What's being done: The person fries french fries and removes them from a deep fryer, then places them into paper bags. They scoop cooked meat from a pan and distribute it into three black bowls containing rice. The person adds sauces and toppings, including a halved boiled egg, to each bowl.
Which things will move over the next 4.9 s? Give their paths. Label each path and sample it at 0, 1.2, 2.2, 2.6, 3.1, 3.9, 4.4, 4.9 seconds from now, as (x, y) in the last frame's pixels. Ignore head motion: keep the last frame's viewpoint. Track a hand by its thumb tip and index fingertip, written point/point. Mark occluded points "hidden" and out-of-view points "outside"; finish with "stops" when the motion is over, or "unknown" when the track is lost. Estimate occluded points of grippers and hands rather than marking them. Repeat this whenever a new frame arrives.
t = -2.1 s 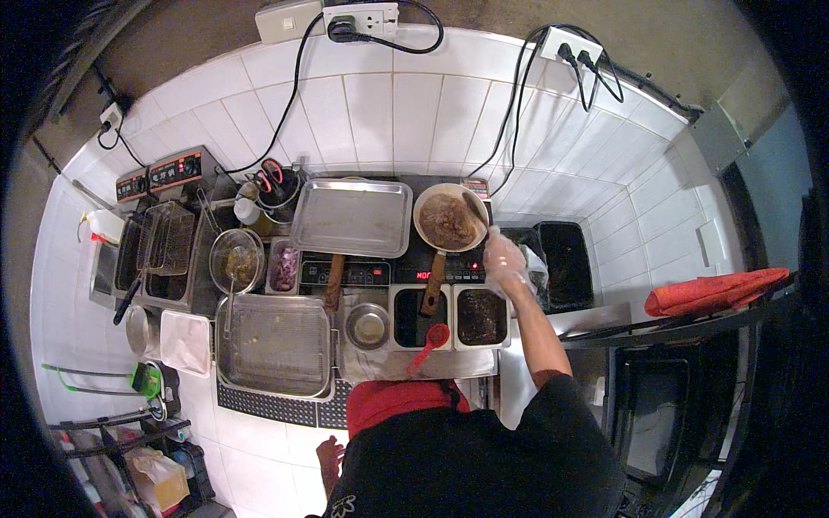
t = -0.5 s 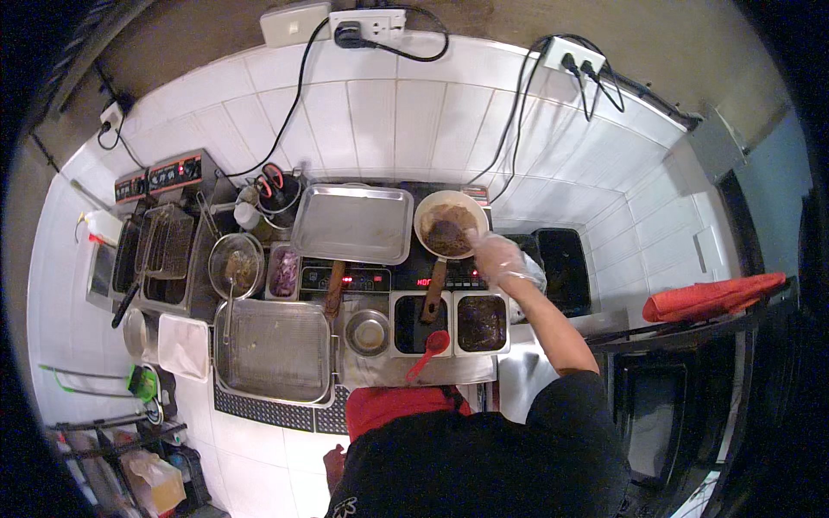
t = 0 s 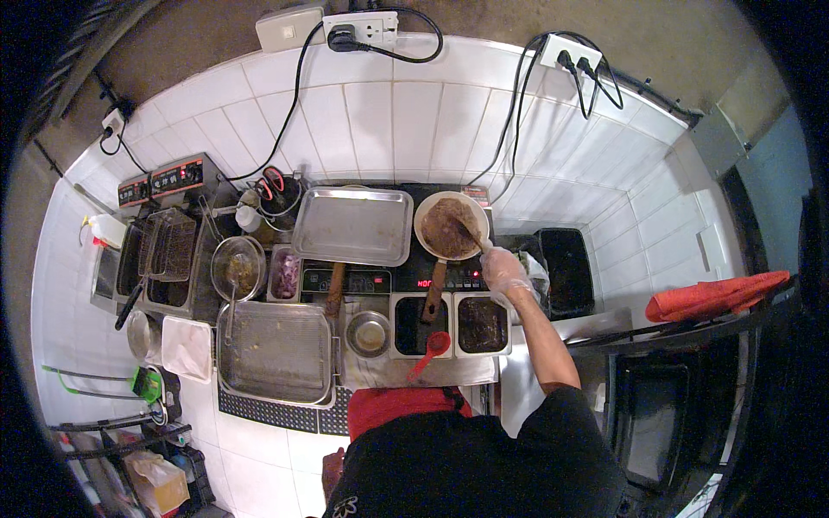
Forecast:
cream frying pan with wooden handle: (451, 225) (450, 225) (479, 448) outside outside outside outside outside
wooden spoon: (471, 234) (472, 234) (491, 459) outside outside outside outside outside
left hand: (349, 452)/(343, 458) (444, 293)/(431, 289) (407, 452)/(392, 447) (403, 516)/(392, 509) outside outside outside outside
right hand: (490, 255)/(493, 251) (488, 263)/(491, 253) (481, 486)/(491, 480) outside outside outside outside outside

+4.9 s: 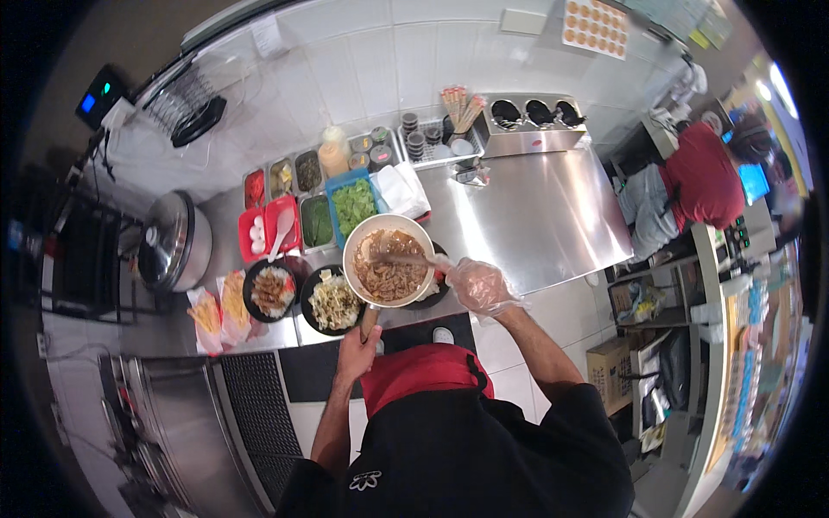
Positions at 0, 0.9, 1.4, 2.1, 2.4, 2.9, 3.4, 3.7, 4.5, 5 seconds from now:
cream frying pan with wooden handle: (389, 260) (393, 256) (400, 248) (395, 241) (393, 240) (392, 240) (404, 244) (414, 243) (416, 251) (403, 254)
wooden spoon: (417, 260) (452, 246) (428, 273) (437, 233) (429, 237) (411, 265) (424, 265) (430, 269) (440, 263) (443, 283)
left hand: (378, 327)/(372, 341) (369, 322)/(354, 333) (359, 310)/(343, 316) (347, 297)/(328, 300) (345, 296)/(326, 299) (345, 296)/(326, 300) (351, 297)/(332, 299) (356, 297)/(339, 299) (363, 308)/(344, 311) (370, 324)/(354, 329)
right hand: (453, 276)/(444, 258) (484, 278)/(477, 257) (457, 286)/(453, 269) (462, 248)/(460, 238) (451, 256)/(445, 237) (440, 272)/(433, 259) (456, 281)/(450, 266) (458, 285)/(452, 269) (467, 289)/(463, 276) (460, 293)/(461, 302)

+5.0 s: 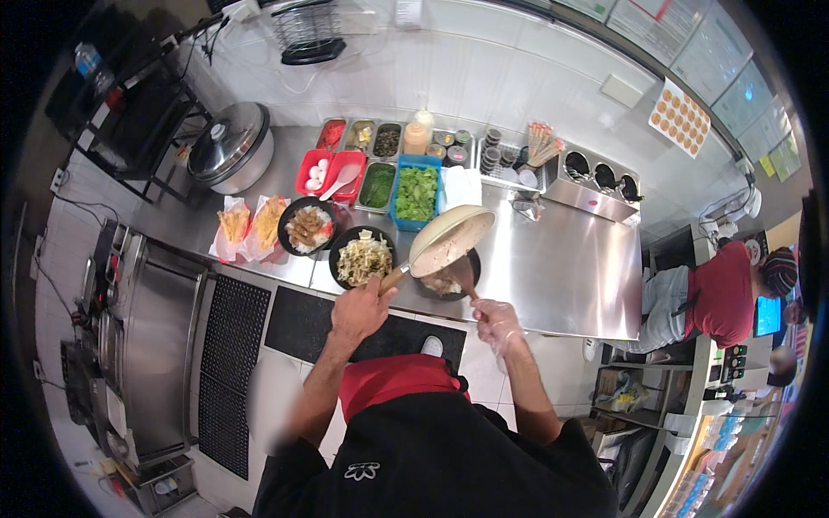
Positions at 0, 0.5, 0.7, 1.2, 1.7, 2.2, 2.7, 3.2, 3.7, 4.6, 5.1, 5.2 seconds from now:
cream frying pan with wooden handle: (451, 240) (231, 271) (161, 297) (108, 301) (100, 248) stops
wooden spoon: (468, 285) (434, 291) (318, 248) (161, 255) (128, 228) (132, 222) (128, 221) (127, 226) (123, 226) (66, 317) stops
left hand: (391, 291)/(373, 291) (264, 333)/(271, 348) (200, 339)/(213, 353) (135, 324)/(143, 328) (115, 256)/(120, 259) (122, 252)/(125, 259) (122, 240)/(121, 245) (122, 240)/(121, 249) (117, 241)/(118, 250) (106, 322)/(110, 328) (106, 268)/(106, 275) (111, 258)/(108, 264)
right hand: (479, 300)/(476, 309) (443, 297)/(438, 303) (343, 266)/(335, 269) (179, 264)/(180, 270) (140, 238)/(144, 242) (140, 234)/(142, 240) (135, 233)/(137, 239) (134, 238)/(137, 243) (131, 236)/(134, 241) (77, 296)/(82, 295) (131, 276)/(136, 283) (134, 273)/(140, 275)

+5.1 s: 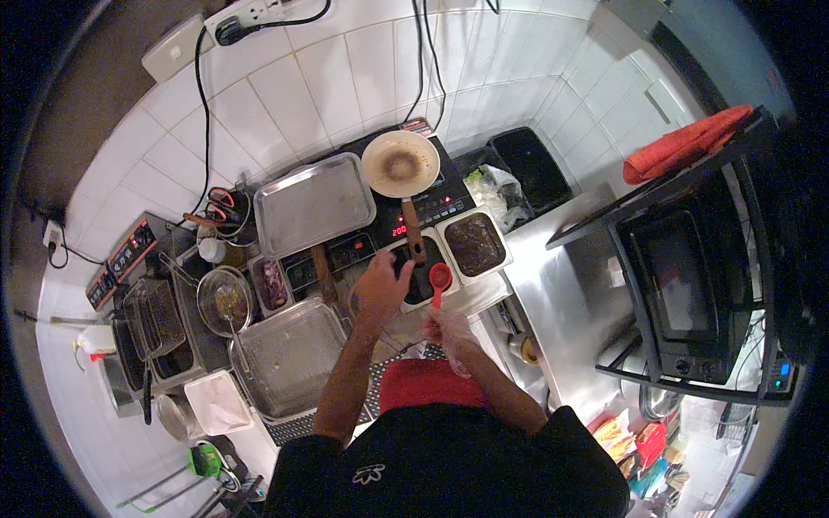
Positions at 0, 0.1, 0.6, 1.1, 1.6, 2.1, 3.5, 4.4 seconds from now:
red plastic measuring scoop: (439, 278) (437, 276) (428, 275) (425, 224) (420, 163) (487, 232) (414, 162) (437, 269)
left hand: (410, 267)/(389, 263) (426, 251)/(402, 240) (394, 253)/(378, 245) (364, 310)/(350, 311) (401, 264)/(376, 257) (385, 259)/(366, 256) (269, 329)/(266, 333) (223, 222)/(217, 218)
right hand: (433, 306)/(429, 317) (439, 305)/(442, 310) (452, 300)/(451, 300) (453, 249)/(451, 255) (443, 177)/(441, 175) (500, 258)/(499, 256) (443, 182)/(446, 181) (480, 306)/(493, 299)

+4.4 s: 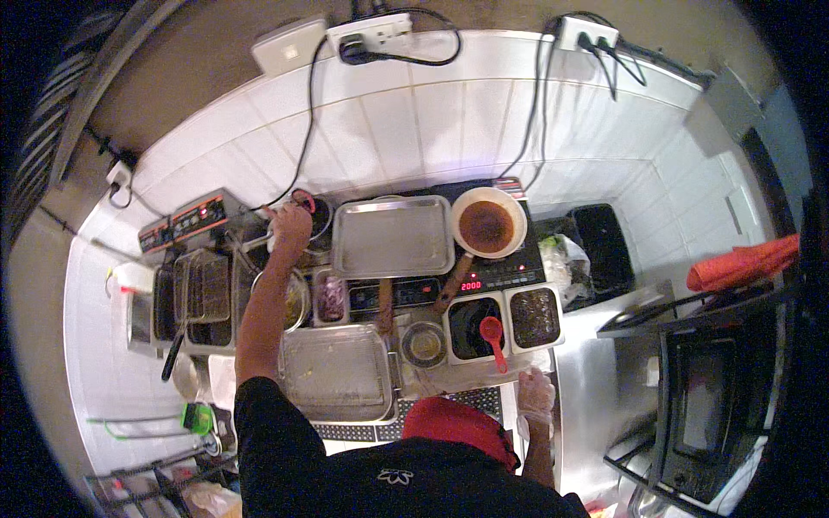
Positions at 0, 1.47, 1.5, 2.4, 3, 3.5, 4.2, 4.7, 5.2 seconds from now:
metal tongs: (259, 241) (297, 302) (297, 302) (282, 309) (309, 304) (445, 244) (306, 317) hidden hidden
left hand: (298, 222)/(294, 216) (280, 330)/(276, 322) (279, 329)/(275, 321) (301, 328)/(295, 321) (290, 328)/(288, 326) (414, 259)/(410, 255) (308, 344)/(297, 339) (413, 287)/(413, 274) (580, 484)/(582, 480)
right hand: (520, 374)/(533, 370) (552, 378)/(553, 376) (552, 379)/(553, 377) (547, 383)/(550, 380) (545, 383)/(550, 381) (558, 398)/(557, 397) (566, 404)/(566, 401) (542, 463)/(548, 459) outside

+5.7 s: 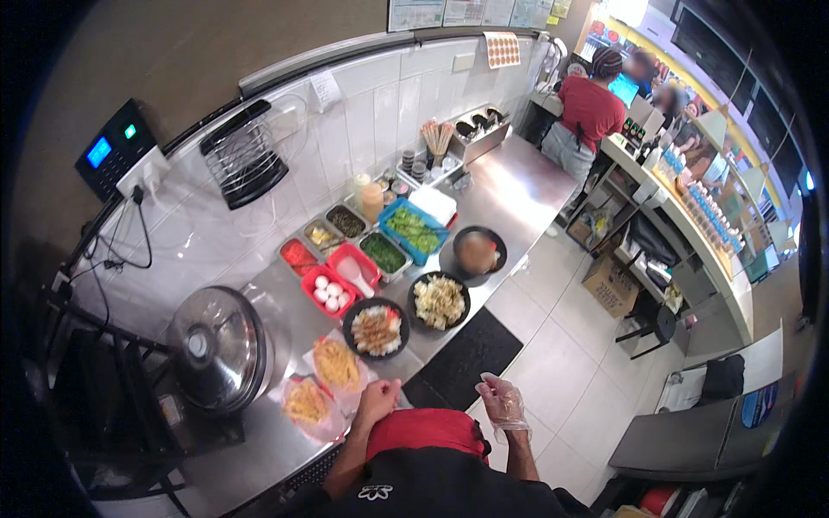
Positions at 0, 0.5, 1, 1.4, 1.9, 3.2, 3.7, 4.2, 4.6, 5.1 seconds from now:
seasoning shaker with pink label: hidden (400, 186) (398, 185) (431, 203) (413, 302) (398, 328) (435, 286) (456, 194) (404, 174) (395, 196)
left hand: (397, 379)/(396, 394) (371, 369)/(381, 376) (404, 369)/(413, 367) (402, 369)/(420, 371) (410, 365)/(421, 369) (419, 460)/(425, 465) (413, 444)/(419, 446) (443, 448)/(449, 451) (462, 446)/(471, 449) (477, 427)/(484, 430)
right hand: (480, 386)/(485, 377) (422, 201)/(427, 189) (398, 197)/(400, 183) (440, 202)/(427, 194) (414, 311)/(417, 287) (401, 314)/(398, 315) (456, 275)/(428, 282) (470, 206)/(443, 187) (406, 192)/(394, 171) (396, 196)/(390, 187)

